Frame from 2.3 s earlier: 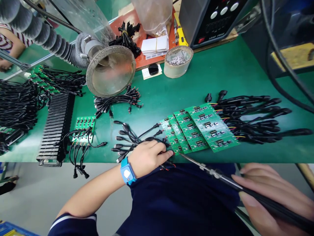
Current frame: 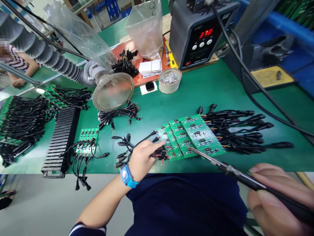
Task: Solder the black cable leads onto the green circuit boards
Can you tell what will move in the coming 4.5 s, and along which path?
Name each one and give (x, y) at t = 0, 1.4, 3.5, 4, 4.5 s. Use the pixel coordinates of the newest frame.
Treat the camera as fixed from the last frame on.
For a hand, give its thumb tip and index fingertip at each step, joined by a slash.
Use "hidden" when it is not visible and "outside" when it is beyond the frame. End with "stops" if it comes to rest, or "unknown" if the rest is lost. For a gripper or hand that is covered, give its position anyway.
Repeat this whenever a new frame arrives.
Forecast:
soldering iron: (256, 186) (238, 192) (248, 188) (249, 186) (249, 185)
left hand: (154, 149)/(167, 142) (172, 151)/(168, 153) (170, 153)/(170, 149) (163, 140)/(158, 130) (163, 141)/(161, 136)
right hand: (254, 188)/(249, 181) (224, 182)/(217, 178) (233, 183)/(228, 177) unknown

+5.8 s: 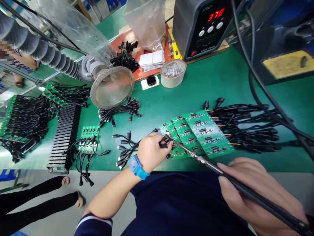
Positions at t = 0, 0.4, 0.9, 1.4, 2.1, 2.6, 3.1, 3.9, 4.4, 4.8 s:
soldering iron: (240, 187) (216, 165) (198, 156) (217, 166) (241, 179) (247, 178) (236, 175) (250, 173) (251, 175) (237, 171)
left hand: (170, 143)/(164, 148) (168, 142)/(168, 139) (163, 144)/(165, 141) (170, 138)/(163, 144) (172, 138)/(164, 142) (172, 137)/(163, 143) (172, 137)/(163, 145) (160, 131)/(155, 124) (167, 135)/(168, 129) (168, 135)/(169, 130)
right hand: (221, 175)/(215, 168) (196, 152)/(194, 141) (177, 146)/(177, 137) unknown

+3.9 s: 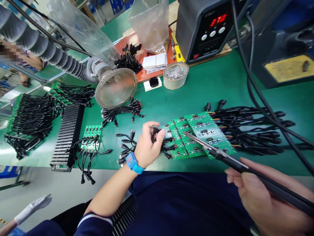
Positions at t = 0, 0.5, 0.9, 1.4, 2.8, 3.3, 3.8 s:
soldering iron: (250, 174) (251, 175) (238, 171) (232, 170) (227, 168) (226, 169) (226, 171)
left hand: (162, 132)/(157, 124) (168, 136)/(169, 129) stops
right hand: (238, 169)/(235, 159) (229, 169)/(232, 157) (216, 165)/(220, 153) (211, 162)/(210, 151) (208, 161)/(209, 150) unknown

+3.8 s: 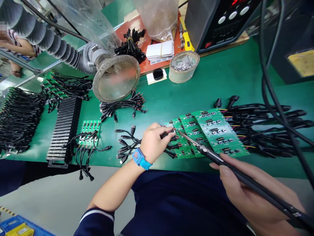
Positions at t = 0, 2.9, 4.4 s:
soldering iron: (240, 175) (274, 166) (241, 161)
left hand: (174, 134)/(174, 129) (157, 112)/(160, 117) (170, 125)/(171, 121)
right hand: (220, 164)/(218, 155) (245, 159)/(250, 146) (213, 148)/(215, 138)

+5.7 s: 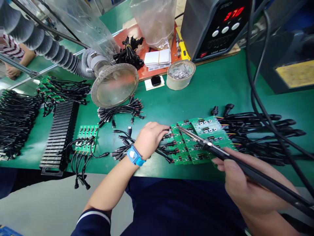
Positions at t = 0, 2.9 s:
soldering iron: (243, 168) (278, 189)
bunch of black cable leads: (137, 143) (145, 145)
left hand: (169, 132)/(170, 129) (87, 122)/(84, 116)
right hand: (218, 158)/(223, 148) (253, 181)/(261, 170)

